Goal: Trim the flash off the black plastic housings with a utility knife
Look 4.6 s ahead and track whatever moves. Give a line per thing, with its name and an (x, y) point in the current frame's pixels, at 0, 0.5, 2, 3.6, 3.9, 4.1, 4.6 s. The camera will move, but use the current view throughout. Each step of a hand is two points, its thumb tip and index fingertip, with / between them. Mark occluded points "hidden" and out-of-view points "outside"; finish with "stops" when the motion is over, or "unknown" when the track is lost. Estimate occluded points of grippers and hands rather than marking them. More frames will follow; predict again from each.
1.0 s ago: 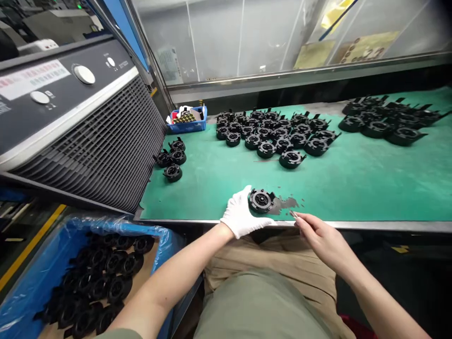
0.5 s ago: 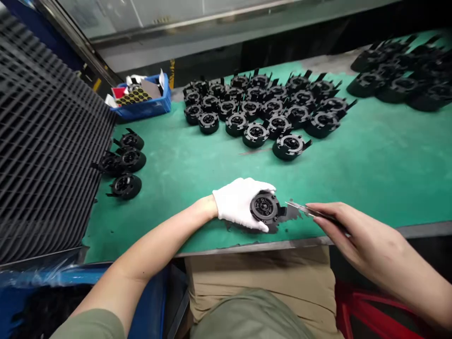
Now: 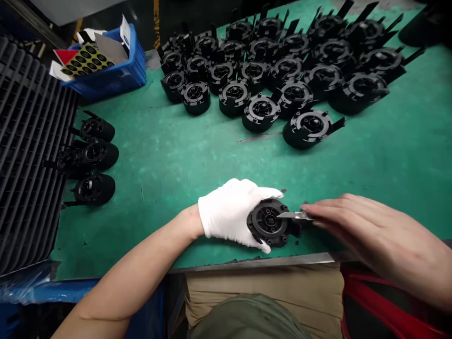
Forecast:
black round plastic housing: (270, 221) (269, 221) (265, 217) (268, 207) (266, 212) stops
metal utility knife: (305, 217) (304, 209) (309, 215) hidden (310, 225) (308, 221) (302, 217)
left hand: (270, 252)/(283, 201) (268, 254)/(279, 208) (276, 261)/(266, 216) (278, 253)/(253, 199) (272, 255)/(271, 185) (276, 258)/(274, 199) (279, 258)/(274, 201)
right hand: (320, 225)/(295, 212) (321, 219)/(296, 207) (342, 225)/(305, 214) unknown

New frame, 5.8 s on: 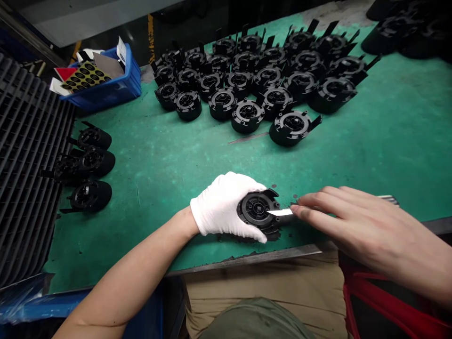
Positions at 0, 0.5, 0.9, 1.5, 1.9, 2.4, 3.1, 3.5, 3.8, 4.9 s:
black round plastic housing: (258, 210) (259, 210) (259, 209) (266, 213) stops
metal utility knife: (292, 212) (290, 205) (291, 199) (319, 215) (291, 221) (289, 218) (289, 213) (292, 226) (287, 225) (283, 223)
left hand: (278, 253)/(269, 202) (279, 250)/(271, 200) (278, 249)/(271, 200) (274, 264)/(259, 185) (275, 255)/(260, 214) (280, 251)/(258, 214) (275, 251)/(256, 206) (275, 250)/(258, 200) (275, 248)/(269, 206) (277, 246)/(271, 211)
right hand: (319, 215)/(295, 218) (311, 202)/(294, 211) (314, 193)/(288, 200) (322, 229)/(307, 209) (299, 240)/(290, 224) (310, 234)/(290, 220) (328, 234)/(289, 219) (316, 245)/(297, 229) (329, 244)/(289, 224) (329, 237)/(284, 219)

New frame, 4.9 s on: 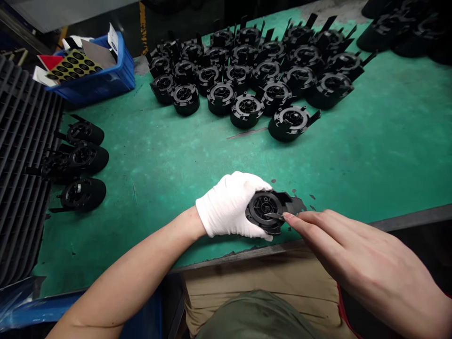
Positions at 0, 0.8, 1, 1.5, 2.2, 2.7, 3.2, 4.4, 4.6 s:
metal utility knife: (282, 218) (282, 215) (283, 214) (286, 218) (290, 225) (290, 227) (288, 228) (285, 219) (291, 221)
left hand: (277, 240)/(271, 206) (278, 241)/(271, 205) (277, 242)/(271, 205) (266, 239)/(283, 189) (268, 239)/(282, 198) (269, 239)/(282, 199) (270, 240)/(280, 201) (273, 239)/(280, 207) (272, 240)/(280, 206)
right hand: (328, 230)/(284, 213) (327, 219)/(281, 218) (319, 214)/(277, 216) unknown

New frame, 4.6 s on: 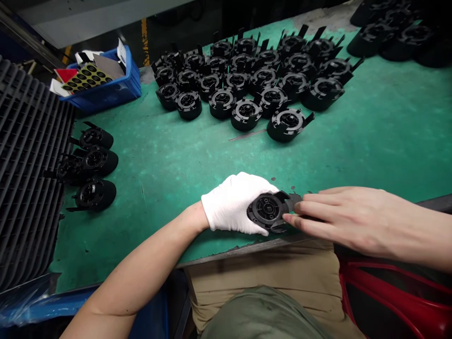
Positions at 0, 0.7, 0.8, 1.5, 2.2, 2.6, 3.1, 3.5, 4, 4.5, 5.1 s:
black round plastic housing: (268, 211) (268, 212) (269, 212) (268, 209) (267, 211) (267, 211) (266, 206) (264, 201) (262, 209) stops
metal utility knife: (291, 216) (291, 224) (291, 224) (309, 206) (287, 203) (288, 208) (314, 212) (297, 210) (312, 202) (279, 202) (281, 202)
left hand: (274, 234)/(280, 203) (275, 242)/(272, 201) (276, 242)/(272, 202) (277, 242)/(275, 198) (277, 246)/(275, 200) (277, 248)/(274, 198) (279, 245)/(267, 191) (287, 236)/(259, 195) (264, 257)/(267, 186) (271, 248)/(268, 194) (270, 247)/(267, 194)
right hand: (309, 197)/(294, 203) (308, 237)/(283, 223) (313, 238)/(282, 221) (313, 215)/(300, 203) (322, 206)/(281, 200) (324, 218)/(283, 203) (311, 221)/(297, 206) (291, 214)/(281, 200) (308, 207)/(294, 192) (307, 204)/(273, 201) (312, 211)/(274, 204)

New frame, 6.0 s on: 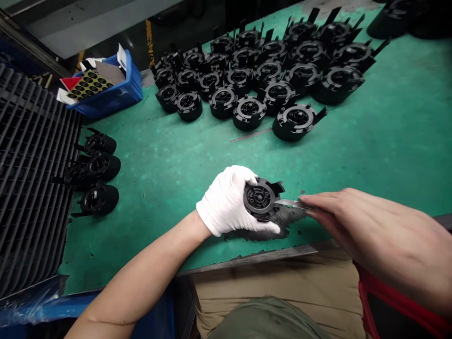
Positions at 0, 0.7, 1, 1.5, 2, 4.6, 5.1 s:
black round plastic housing: (260, 200) (262, 199) (262, 200) (266, 199) (270, 208) (262, 196) (263, 194)
metal utility knife: hidden (287, 197) (287, 199) (299, 195) (291, 198) hidden (362, 208)
left hand: (283, 241)/(255, 188) (284, 238)/(255, 200) (279, 237)/(255, 198) (285, 241)/(249, 193) (280, 251)/(281, 185) (280, 236)/(266, 173) (288, 213)/(253, 164)

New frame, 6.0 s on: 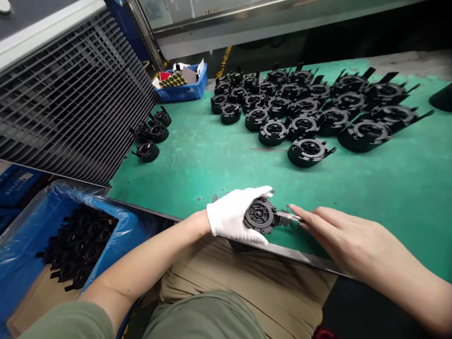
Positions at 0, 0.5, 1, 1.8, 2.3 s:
metal utility knife: (297, 218) (289, 218) (289, 217) (287, 215) (294, 217)
left hand: (268, 254)/(273, 192) (273, 257)/(276, 194) (273, 257)/(278, 195) (276, 250)/(279, 195) (274, 255)/(276, 195)
right hand: (313, 225)/(291, 209) (335, 241)/(283, 209) (335, 240)/(280, 211) (336, 230)/(285, 202) (318, 220)/(292, 211)

